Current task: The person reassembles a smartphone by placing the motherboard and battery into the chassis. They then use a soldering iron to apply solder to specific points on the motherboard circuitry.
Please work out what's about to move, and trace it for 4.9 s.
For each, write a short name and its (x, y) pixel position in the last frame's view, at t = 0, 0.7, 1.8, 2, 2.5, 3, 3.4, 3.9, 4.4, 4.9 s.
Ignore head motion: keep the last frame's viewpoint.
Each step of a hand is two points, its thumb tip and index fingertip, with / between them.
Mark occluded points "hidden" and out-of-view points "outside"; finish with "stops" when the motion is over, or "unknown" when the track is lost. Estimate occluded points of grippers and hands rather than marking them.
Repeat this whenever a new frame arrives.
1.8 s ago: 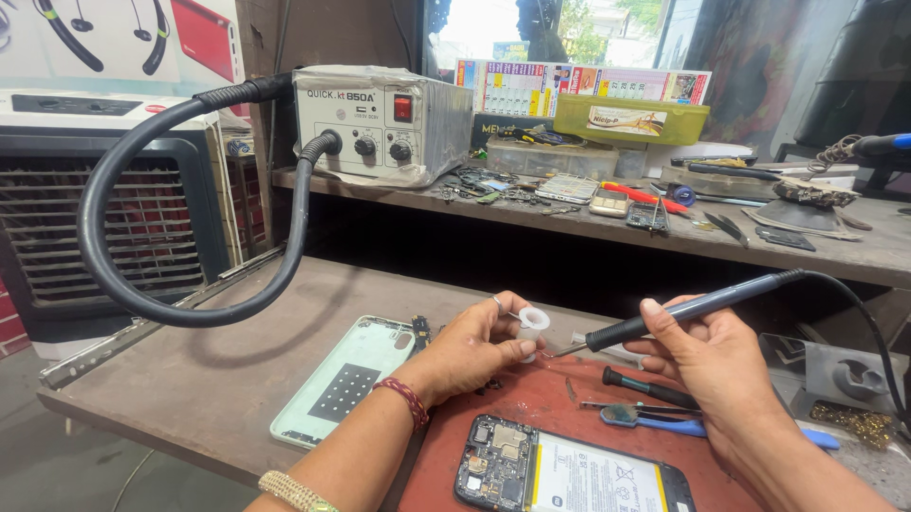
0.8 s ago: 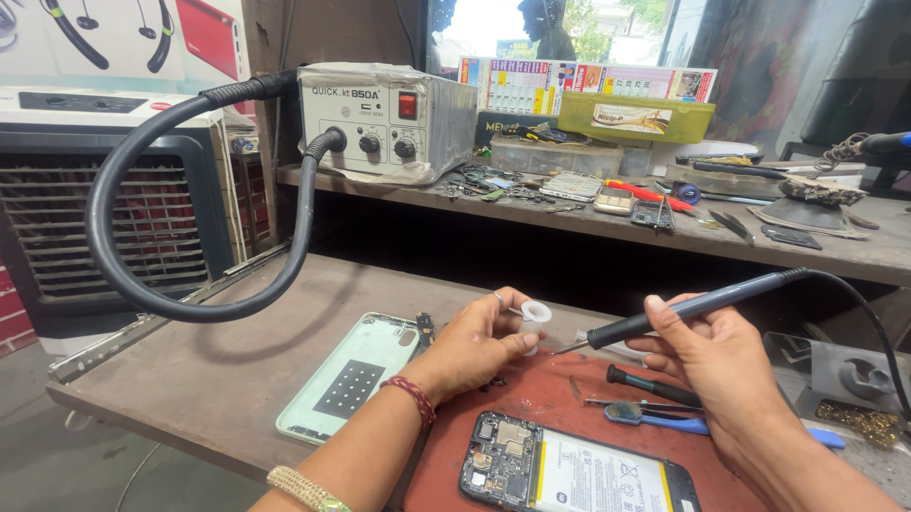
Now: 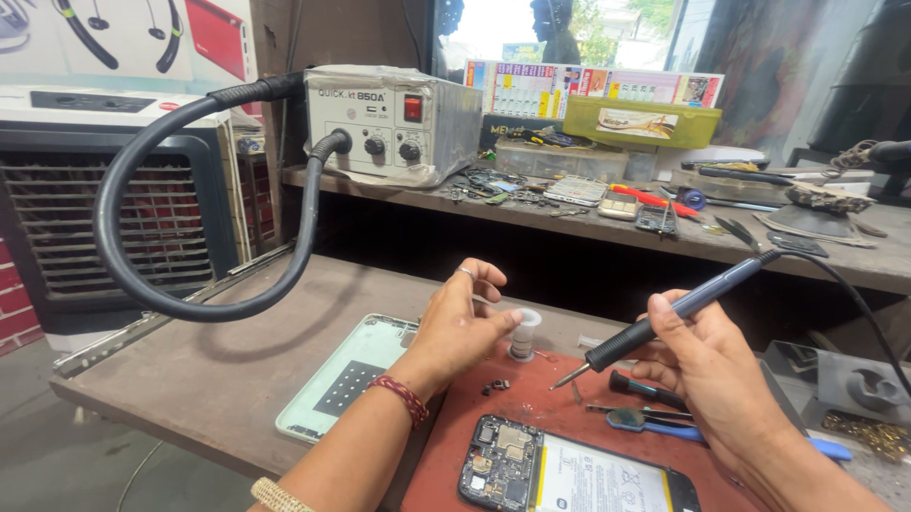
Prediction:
blue-grey soldering iron: (675, 311) (643, 294) (609, 307) (609, 308) (607, 312) (604, 314) (605, 313) (605, 313) (610, 312) (612, 309)
left hand: (521, 319)/(502, 286) (513, 397)/(521, 390) (491, 400)/(510, 374) (492, 400)/(512, 378) (492, 404)/(513, 381) (491, 405)/(512, 383) (493, 405)/(515, 381) (493, 404)/(514, 382) (491, 405)/(505, 383) (493, 404)/(506, 383)
right hand: (659, 297)/(648, 312) (628, 291)/(617, 291) (594, 305)/(588, 318) (595, 310)/(586, 320) (591, 311)/(587, 321) (591, 313)/(583, 322) (592, 314)/(584, 322) stops

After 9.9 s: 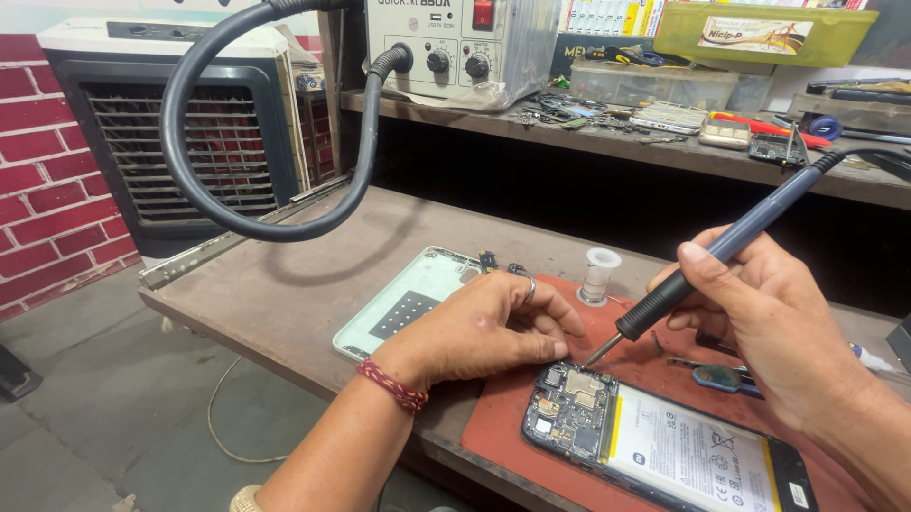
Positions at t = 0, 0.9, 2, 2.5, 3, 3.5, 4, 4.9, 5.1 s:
blue-grey soldering iron: (710, 259) (720, 258) (695, 262) (694, 264) (694, 264) (694, 264) (697, 264) (690, 268) (690, 269)
right hand: (692, 248)/(688, 261) (699, 257)/(695, 261) (683, 258)/(671, 271) (681, 259)/(668, 271) (680, 258)/(667, 270) (681, 259)/(667, 273) (689, 257)/(674, 267) (680, 262)/(668, 271) (679, 262)/(667, 271)

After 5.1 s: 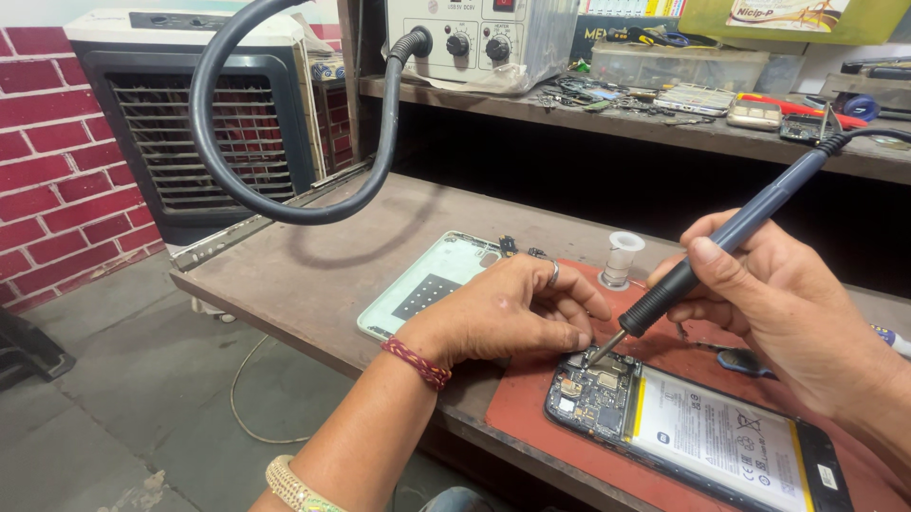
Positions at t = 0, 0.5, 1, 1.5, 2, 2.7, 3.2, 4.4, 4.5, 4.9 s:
blue-grey soldering iron: (713, 249) (713, 249) (712, 250) (762, 226) (794, 223) (819, 225) (809, 224) (798, 226) stops
white solder wire spool: (619, 260) (619, 260) (619, 260) (619, 260) (619, 260) (601, 253) (614, 269) (614, 275) stops
left hand: (582, 344)/(604, 322) (582, 346)/(607, 324) (580, 345)/(602, 322) (561, 278)/(571, 270) (579, 283)/(584, 251) (606, 265)/(608, 240) (618, 280)/(622, 256) (617, 289)/(618, 261) stops
right hand: (702, 241)/(689, 251) (705, 241)/(691, 251) (704, 243)/(692, 254) (744, 214)/(723, 229) (768, 206)/(754, 222) (790, 208)/(787, 218) (777, 211)/(775, 228) (768, 212)/(767, 228) stops

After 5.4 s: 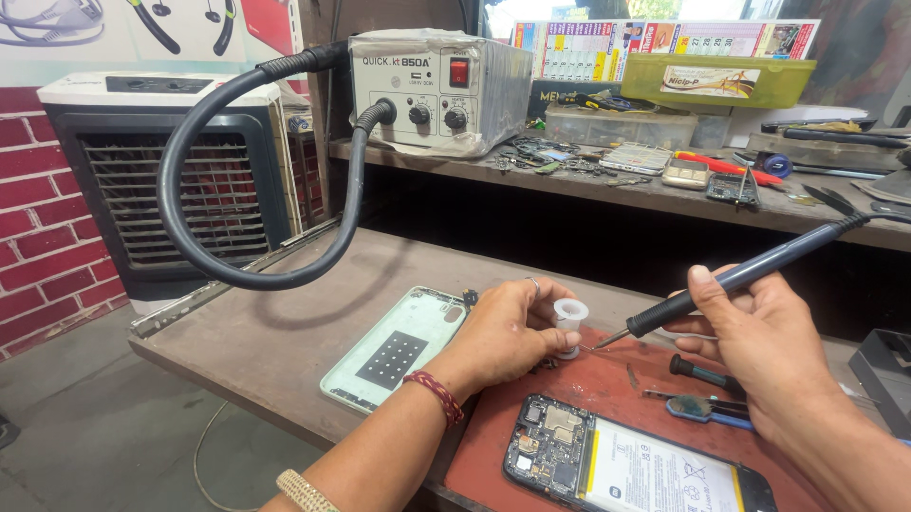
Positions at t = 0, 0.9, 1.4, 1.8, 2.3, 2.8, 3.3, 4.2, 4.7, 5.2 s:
blue-grey soldering iron: (722, 283) (709, 280) (665, 292) (651, 305) (646, 308) (649, 307) (646, 309) stops
white solder wire spool: (568, 327) (553, 313) stops
left hand: (573, 338)/(572, 311) (555, 327)/(546, 266) (519, 381)/(527, 373) (525, 387)/(538, 379) (541, 388)/(548, 372) stops
right hand: (696, 273)/(704, 287) (695, 263)/(683, 280) (660, 276)/(644, 300) (649, 295)/(632, 305) (645, 296)/(627, 308) (647, 297)/(630, 305) (642, 299)/(628, 307) (641, 300)/(626, 307) (640, 298)/(625, 304) (642, 310)/(621, 314)

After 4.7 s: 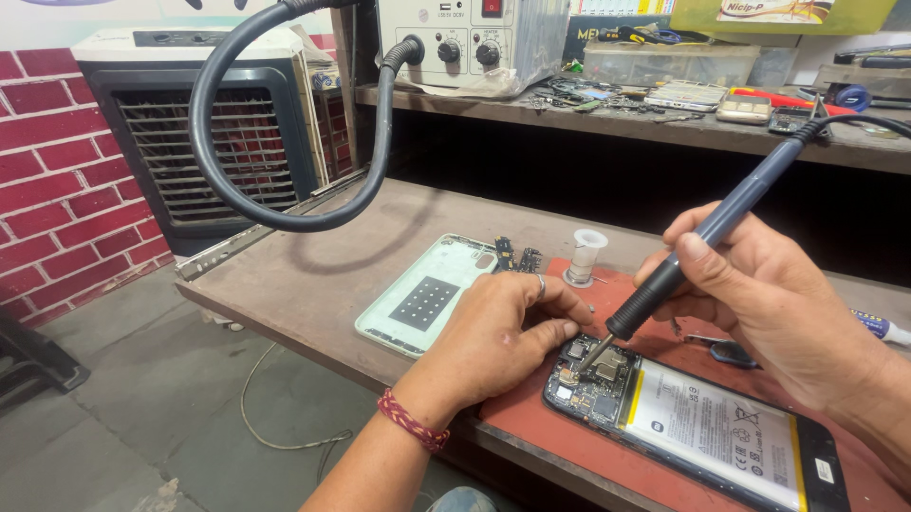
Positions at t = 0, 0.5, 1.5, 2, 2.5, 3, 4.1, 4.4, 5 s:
blue-grey soldering iron: (695, 249) (689, 255) (685, 255) (689, 257) (688, 256) (686, 257) (682, 260) stops
right hand: (688, 236)/(669, 245) (689, 250)/(664, 256) (679, 257)/(660, 258) (683, 256)/(664, 260) (683, 256)/(662, 259) (678, 258)/(659, 258) (676, 255)/(661, 266) (685, 253)/(670, 264) (684, 252)/(667, 267)

